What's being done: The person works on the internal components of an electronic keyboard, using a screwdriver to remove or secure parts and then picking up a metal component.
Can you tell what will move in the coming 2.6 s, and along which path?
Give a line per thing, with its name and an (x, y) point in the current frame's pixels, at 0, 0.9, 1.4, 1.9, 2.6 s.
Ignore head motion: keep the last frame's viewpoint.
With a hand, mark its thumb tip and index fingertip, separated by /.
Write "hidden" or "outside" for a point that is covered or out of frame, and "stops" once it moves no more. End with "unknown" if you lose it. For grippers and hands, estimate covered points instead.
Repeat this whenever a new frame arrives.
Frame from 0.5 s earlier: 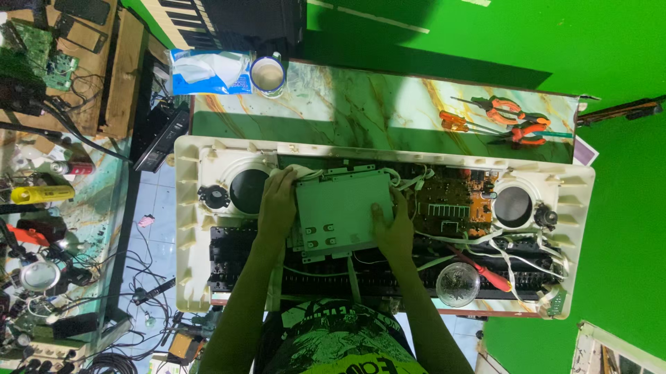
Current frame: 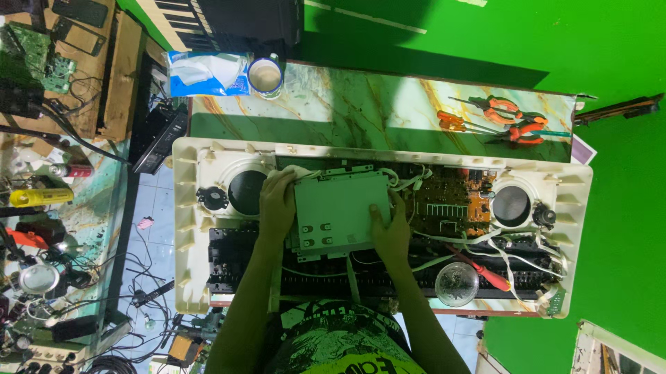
left hand: (291, 184)/(293, 174) (303, 204)/(296, 187) (305, 205)/(298, 189) (310, 208)/(305, 192) (321, 261)/(300, 231)
right hand: (373, 207)/(391, 191) (371, 208)/(388, 192) (367, 204)/(382, 183) (361, 207)/(384, 184) (348, 251)/(373, 216)

